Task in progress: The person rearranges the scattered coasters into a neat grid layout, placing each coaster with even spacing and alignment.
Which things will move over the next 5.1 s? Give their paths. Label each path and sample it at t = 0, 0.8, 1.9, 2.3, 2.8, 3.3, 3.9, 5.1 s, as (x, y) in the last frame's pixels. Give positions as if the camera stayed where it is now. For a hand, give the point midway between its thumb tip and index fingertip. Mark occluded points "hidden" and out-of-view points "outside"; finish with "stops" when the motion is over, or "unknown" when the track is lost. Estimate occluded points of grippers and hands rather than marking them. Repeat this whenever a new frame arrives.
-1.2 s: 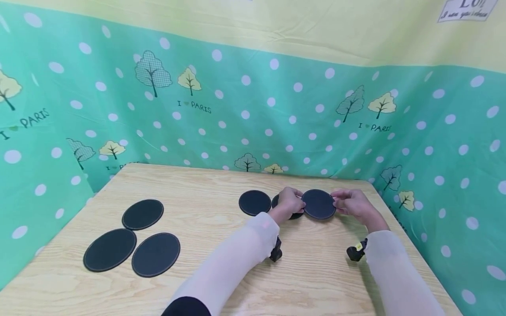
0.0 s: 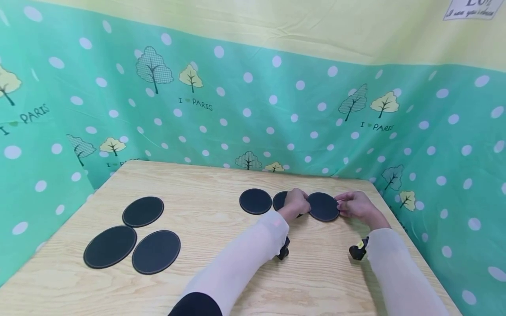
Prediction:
left hand: (307, 204) (308, 204) (300, 197) (282, 194) (261, 190) (232, 186) (198, 186) unknown
right hand: (336, 204) (337, 207) (329, 201) (314, 196) (292, 192) (270, 189) (245, 190) (204, 203)

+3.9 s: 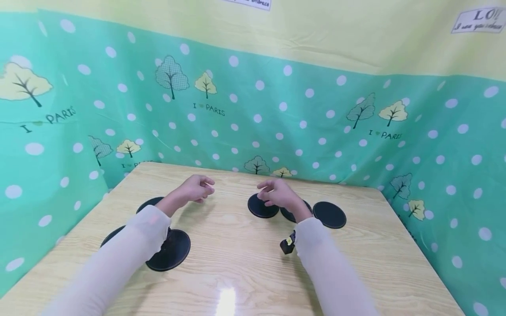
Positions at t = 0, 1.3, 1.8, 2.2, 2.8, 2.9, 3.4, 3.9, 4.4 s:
round black coaster: (152, 207) (152, 207) (155, 211) (167, 212) (176, 213) (176, 213) (178, 212) (179, 209) (190, 202)
right hand: (255, 193) (215, 204) (202, 209) (193, 212) (189, 209) (190, 209) (192, 207) (192, 208) (203, 203)

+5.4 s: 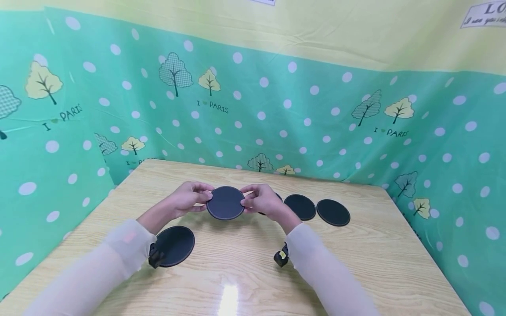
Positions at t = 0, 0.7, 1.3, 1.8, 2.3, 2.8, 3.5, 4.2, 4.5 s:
round black coaster: (225, 203) (245, 216) (257, 228) (262, 234) (263, 233) stops
left hand: (208, 194) (227, 209) (240, 222) (244, 229) (247, 228) stops
right hand: (237, 199) (257, 210) (269, 223) (273, 232) (274, 230) stops

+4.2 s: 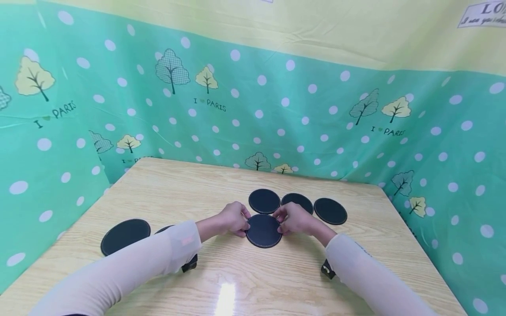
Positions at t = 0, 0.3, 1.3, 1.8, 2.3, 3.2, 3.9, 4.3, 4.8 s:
round black coaster: (164, 229) (164, 229) (164, 229) (164, 229) (164, 229) (171, 240) (175, 244) (177, 238) (182, 230)
left hand: (246, 227) (246, 227) (216, 217) (191, 213) (169, 219) (151, 232) (154, 232) (152, 231) (156, 224)
right hand: (274, 227) (274, 226) (254, 217) (238, 214) (216, 218) (188, 233) (186, 234) (185, 234) (188, 226)

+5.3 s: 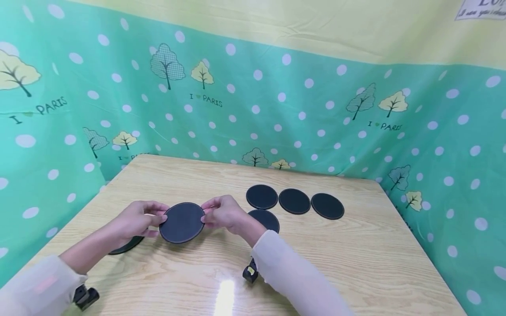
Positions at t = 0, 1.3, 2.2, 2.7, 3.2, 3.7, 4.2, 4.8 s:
round black coaster: (182, 222) (223, 216) (252, 216) (264, 220) (278, 221) (290, 222) (297, 224) (299, 229)
left hand: (163, 216) (204, 211) (234, 210) (247, 212) (261, 212) (275, 215) (282, 218) (283, 223)
right hand: (197, 218) (237, 208) (265, 209) (276, 213) (290, 216) (301, 217) (308, 221) (310, 227)

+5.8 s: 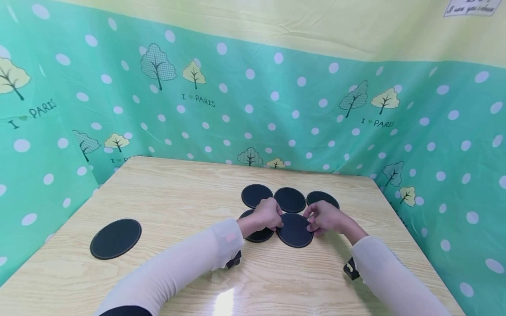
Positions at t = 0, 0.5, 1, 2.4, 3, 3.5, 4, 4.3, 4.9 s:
left hand: (279, 225) (278, 224) (278, 219) (224, 210) (179, 211) (140, 211) (103, 221) (92, 228) (98, 230)
right hand: (304, 227) (304, 227) (304, 223) (249, 202) (219, 205) (196, 209) (173, 217) (158, 224) (142, 231)

